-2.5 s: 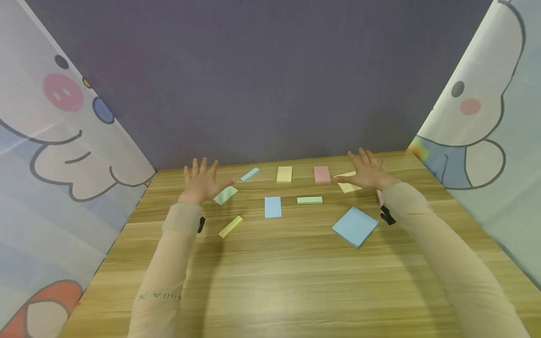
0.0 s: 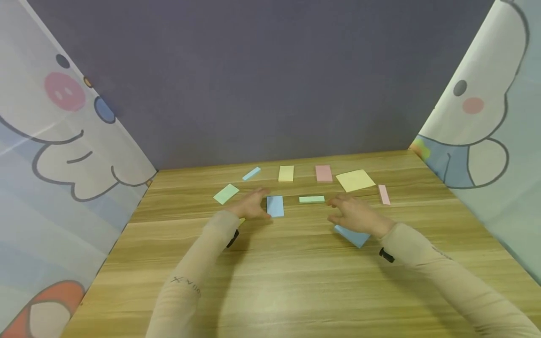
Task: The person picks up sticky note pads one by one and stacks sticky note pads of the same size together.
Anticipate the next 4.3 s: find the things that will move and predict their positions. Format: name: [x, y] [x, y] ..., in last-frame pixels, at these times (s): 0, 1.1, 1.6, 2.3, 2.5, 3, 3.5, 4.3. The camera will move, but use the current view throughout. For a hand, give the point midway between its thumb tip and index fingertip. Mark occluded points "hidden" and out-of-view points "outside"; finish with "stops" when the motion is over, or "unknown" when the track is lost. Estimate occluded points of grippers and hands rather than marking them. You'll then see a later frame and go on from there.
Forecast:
right hand: [329, 214] [327, 213] [332, 195] [329, 171] [329, 170] [327, 175] stops

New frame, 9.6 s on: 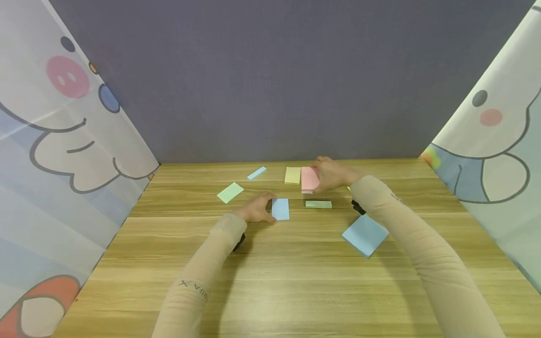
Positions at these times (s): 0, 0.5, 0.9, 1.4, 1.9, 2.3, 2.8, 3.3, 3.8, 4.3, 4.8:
pink rectangular sticky note pad: [310, 179] [306, 182] [302, 186] [295, 193] [291, 196] [287, 198] [286, 204] [283, 208] stops
right hand: [313, 180] [307, 184] [303, 187] [295, 196] [291, 198] [287, 202] [286, 209] [283, 212] stops

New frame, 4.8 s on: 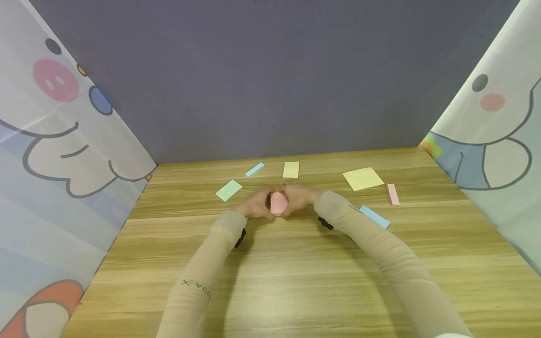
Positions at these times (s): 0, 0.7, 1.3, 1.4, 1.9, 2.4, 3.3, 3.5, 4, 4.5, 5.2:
right hand: [278, 209] [278, 210] [278, 210] [278, 211] [278, 211] [278, 211] [290, 185] [294, 182] [296, 178] [296, 174] [293, 172]

